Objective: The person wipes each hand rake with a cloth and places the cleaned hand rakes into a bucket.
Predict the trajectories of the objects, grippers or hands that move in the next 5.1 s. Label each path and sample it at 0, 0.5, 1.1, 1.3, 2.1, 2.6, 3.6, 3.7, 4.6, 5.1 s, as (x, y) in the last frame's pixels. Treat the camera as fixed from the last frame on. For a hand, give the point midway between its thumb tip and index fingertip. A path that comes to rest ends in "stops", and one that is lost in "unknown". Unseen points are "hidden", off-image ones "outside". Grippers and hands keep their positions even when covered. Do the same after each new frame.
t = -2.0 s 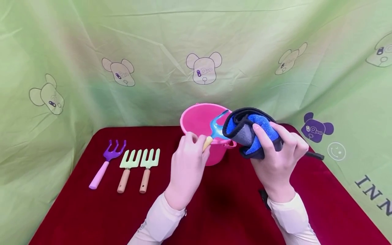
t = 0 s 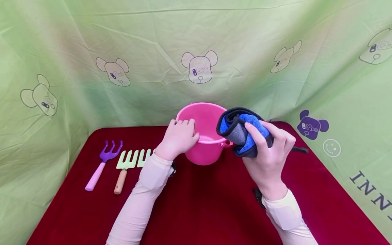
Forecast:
light green hand fork with wooden handle: (144, 158) (144, 158) (144, 158) (144, 158) (148, 165) (146, 165) (137, 139) (140, 136) (197, 121) (220, 118)
blue and gray cloth: (244, 132) (242, 133) (241, 133) (239, 133) (236, 136) (234, 137) (228, 138) (228, 138) (219, 135) (215, 137)
left hand: (197, 133) (196, 124) (153, 144) (147, 163) (147, 175) (144, 169) (140, 149) (142, 146) (200, 141) (207, 152)
right hand: (249, 130) (247, 131) (245, 132) (244, 134) (240, 136) (239, 136) (233, 137) (234, 137) (225, 134) (218, 139)

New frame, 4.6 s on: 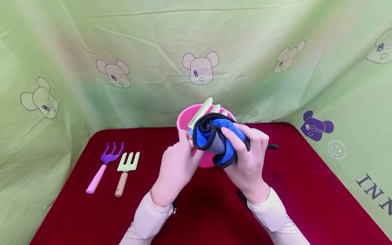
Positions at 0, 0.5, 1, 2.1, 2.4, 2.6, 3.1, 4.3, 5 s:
light green hand fork with wooden handle: (195, 129) (216, 129) (219, 130) (222, 132) (223, 130) (223, 128) (223, 129) (217, 145) (217, 145)
blue and gray cloth: (220, 139) (216, 141) (217, 143) (220, 143) (221, 141) (222, 138) (225, 137) (242, 128) (252, 124)
left hand: (201, 144) (209, 155) (214, 153) (214, 155) (214, 153) (215, 153) (214, 155) stops
right hand: (226, 138) (220, 143) (221, 142) (221, 142) (221, 140) (223, 137) (227, 135) (243, 126) (255, 120)

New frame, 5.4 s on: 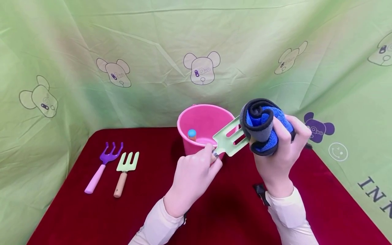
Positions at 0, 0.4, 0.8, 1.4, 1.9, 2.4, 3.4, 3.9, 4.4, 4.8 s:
light green hand fork with wooden handle: (219, 150) (216, 149) (222, 136) (225, 136) (226, 136) (228, 137) (227, 144) (222, 152) stops
blue and gray cloth: (265, 126) (259, 134) (233, 148) (226, 147) (226, 147) (227, 148) (234, 148) (234, 148) (235, 147) (237, 145)
left hand: (213, 162) (212, 159) (216, 154) (220, 157) (222, 157) (222, 157) (225, 159) (226, 160) (226, 159) (221, 161)
right hand: (269, 121) (263, 130) (235, 146) (226, 146) (226, 145) (228, 144) (236, 147) (237, 147) stops

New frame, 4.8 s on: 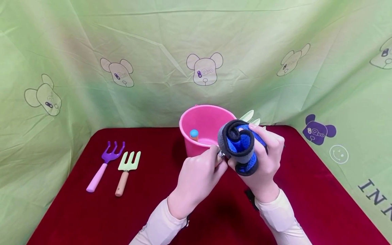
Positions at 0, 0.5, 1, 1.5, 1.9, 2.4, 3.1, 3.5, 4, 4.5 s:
light green hand fork with wooden handle: (224, 152) (223, 152) (224, 152) (224, 151) (224, 153) (225, 153) (226, 152) (219, 144) (218, 143) (224, 135)
blue and gray cloth: (240, 146) (240, 146) (242, 144) (246, 140) (252, 138) (263, 133) (281, 125) (293, 132) (260, 154) (227, 156)
left hand: (223, 161) (223, 160) (222, 161) (221, 161) (221, 162) (226, 162) (224, 161) (220, 154) (217, 150) (216, 151)
right hand: (242, 147) (243, 146) (244, 145) (248, 141) (255, 138) (264, 133) (285, 126) (294, 136) (260, 157) (228, 155)

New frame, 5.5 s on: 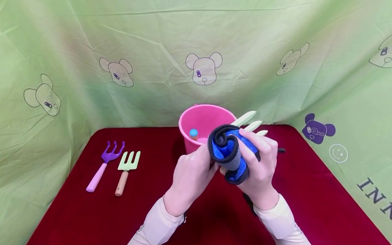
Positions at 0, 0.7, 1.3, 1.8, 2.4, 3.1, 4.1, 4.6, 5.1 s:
light green hand fork with wooden handle: (225, 141) (219, 149) (220, 149) (221, 150) (222, 151) (221, 150) (222, 148) (218, 145) (216, 145)
blue and gray cloth: (232, 152) (237, 146) (244, 140) (252, 136) (262, 134) (265, 132) (275, 126) (276, 127) (276, 133)
right hand: (233, 152) (240, 146) (245, 141) (255, 134) (266, 133) (271, 128) (277, 125) (280, 127) (280, 136)

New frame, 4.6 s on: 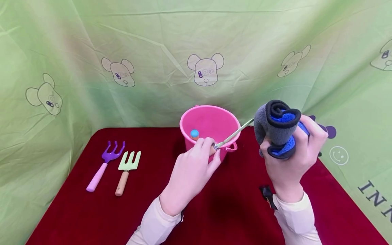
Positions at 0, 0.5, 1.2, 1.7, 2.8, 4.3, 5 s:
light green hand fork with wooden handle: (219, 146) (218, 146) (216, 146) (222, 137) (224, 140) (221, 147) (220, 149)
blue and gray cloth: (278, 128) (278, 134) (244, 147) (228, 149) (230, 148) (234, 146) (239, 143)
right hand: (282, 128) (282, 137) (250, 147) (231, 149) (234, 147) (237, 145) (243, 143)

